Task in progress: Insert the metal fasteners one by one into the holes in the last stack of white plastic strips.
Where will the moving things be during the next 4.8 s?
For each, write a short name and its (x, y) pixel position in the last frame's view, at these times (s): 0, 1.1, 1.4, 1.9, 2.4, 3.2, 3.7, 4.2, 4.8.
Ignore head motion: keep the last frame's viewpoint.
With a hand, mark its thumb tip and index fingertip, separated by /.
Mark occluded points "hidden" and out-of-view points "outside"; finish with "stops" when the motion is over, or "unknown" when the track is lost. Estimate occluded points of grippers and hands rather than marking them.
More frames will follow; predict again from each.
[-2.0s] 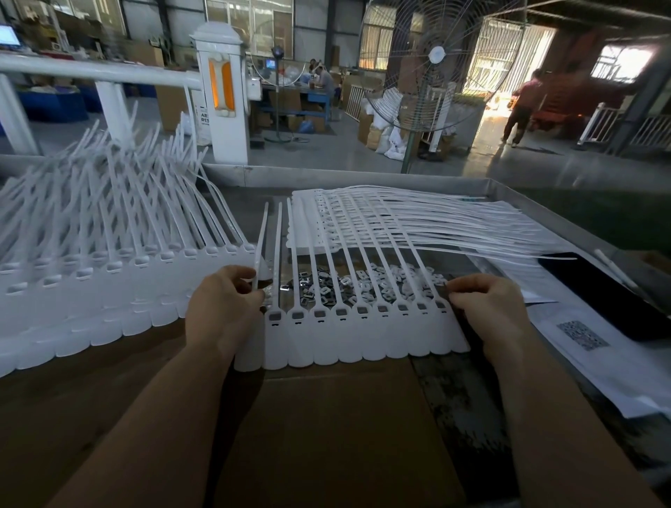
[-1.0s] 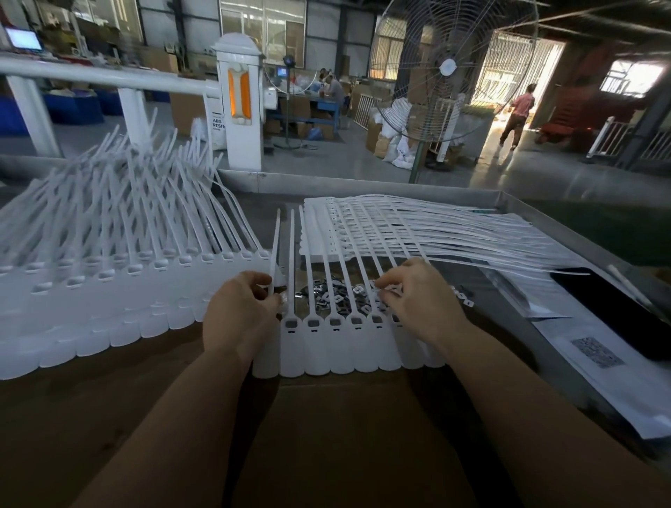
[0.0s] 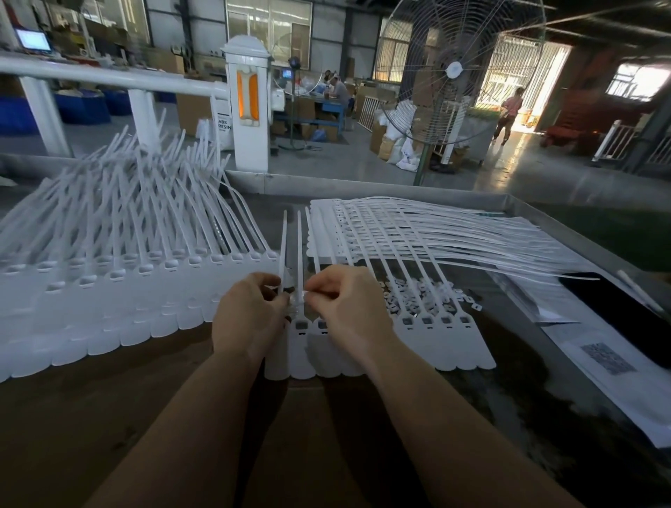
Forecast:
small metal fastener: (305, 292) (282, 312) (282, 317) (282, 325) hidden hidden hidden hidden hidden
small metal fastener: hidden hidden hidden hidden hidden hidden hidden (337, 290) (312, 309)
right hand: (307, 292)/(303, 282) (285, 312)/(277, 307) (296, 313)/(278, 307) (291, 322)/(276, 317) (366, 285)/(355, 278) (345, 280)/(343, 270) (334, 288)/(331, 281) (339, 285)/(335, 283) (313, 307)/(306, 300)

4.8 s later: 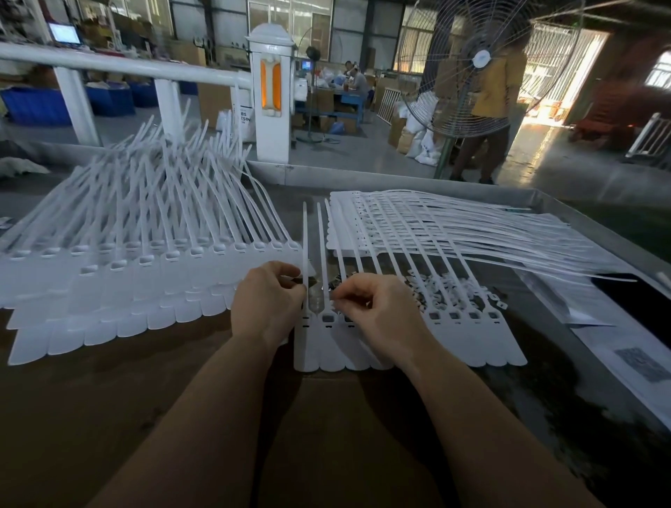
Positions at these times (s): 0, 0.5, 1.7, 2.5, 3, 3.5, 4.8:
small metal fastener: (331, 301) (326, 312) (327, 316) (327, 316) (327, 316) (327, 316) hidden
small metal fastener: hidden hidden hidden (392, 283) (366, 283) (351, 311) (347, 315)
right hand: (333, 299)/(326, 291) (330, 308)/(321, 306) (406, 279)/(395, 274) (398, 276)/(394, 271) (370, 276)/(363, 267) (349, 303)/(343, 303) (418, 282)/(406, 273)

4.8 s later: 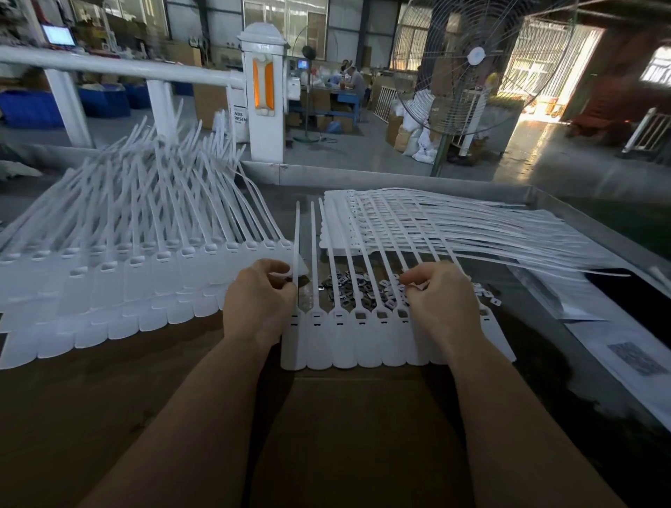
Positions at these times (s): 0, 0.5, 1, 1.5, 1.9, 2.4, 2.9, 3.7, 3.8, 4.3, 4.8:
small metal fastener: hidden hidden (405, 270) (372, 290) (359, 304) (359, 312) stops
right hand: (411, 281)/(399, 272) (403, 283)/(399, 274) (414, 264)/(410, 263) (372, 289)/(368, 276) (358, 306)/(355, 302) (356, 311)/(351, 310) (353, 313)/(351, 305) (404, 280)/(398, 270) (404, 280)/(398, 267) (411, 268)/(407, 263) (404, 258)/(393, 253)

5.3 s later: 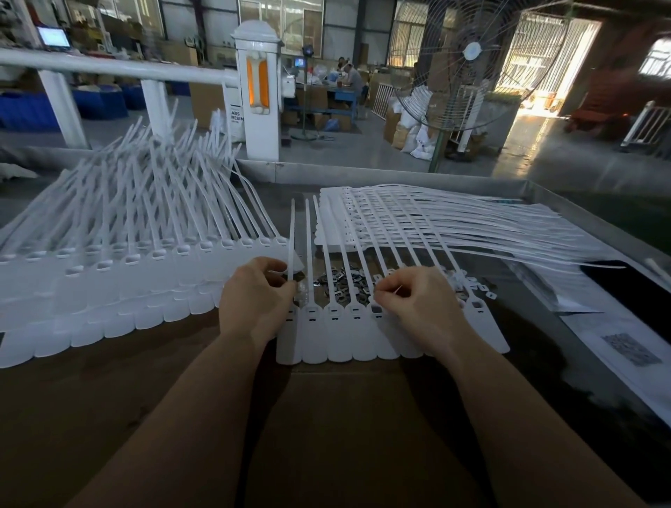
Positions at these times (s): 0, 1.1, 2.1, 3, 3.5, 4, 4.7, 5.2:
small metal fastener: hidden hidden (398, 287) (398, 301) (399, 305) stops
right hand: (373, 288)/(369, 286) (373, 302)/(375, 296) (402, 284)/(399, 276) (398, 289)/(393, 292) (397, 292)/(393, 296) (395, 295)/(392, 299) (392, 301)/(392, 295) (406, 284)/(400, 279)

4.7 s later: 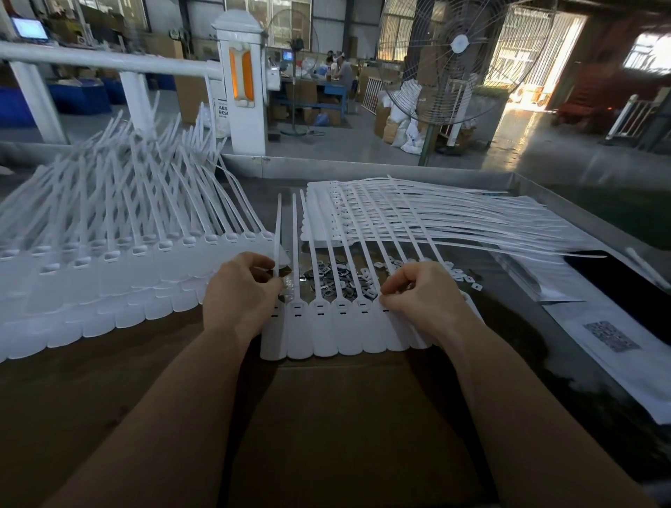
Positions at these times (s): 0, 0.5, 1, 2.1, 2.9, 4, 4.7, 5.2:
small metal fastener: hidden hidden hidden (407, 267) (407, 281) (404, 295) (403, 298) hidden
right hand: (377, 296)/(377, 289) (390, 278)/(385, 273) (410, 269)/(406, 264) (412, 261)/(407, 260) (407, 278)/(405, 271) (402, 287)/(400, 287) (396, 292)/(404, 284) (404, 279)/(402, 274)

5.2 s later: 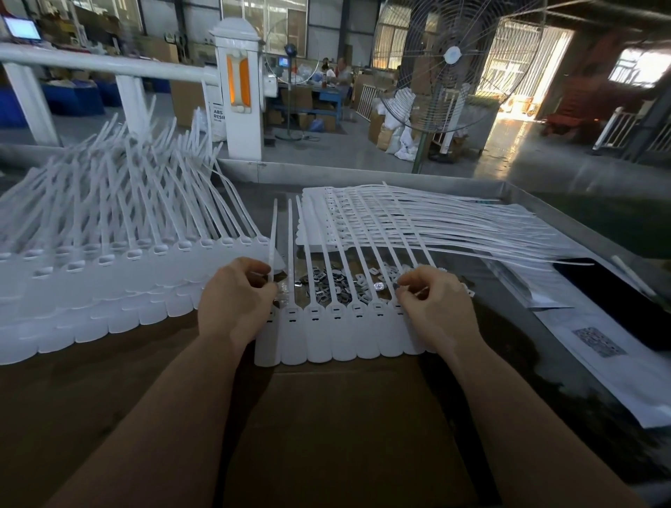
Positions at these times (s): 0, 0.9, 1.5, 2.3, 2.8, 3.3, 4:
small metal fastener: hidden hidden (411, 267) (424, 276) (471, 267) (446, 273) (439, 275)
right hand: (398, 285)/(396, 280) (381, 272)/(375, 269) (415, 261)/(409, 267) (430, 277)/(425, 266) (475, 266)/(472, 260) (449, 268)/(446, 264) (443, 269)/(437, 262)

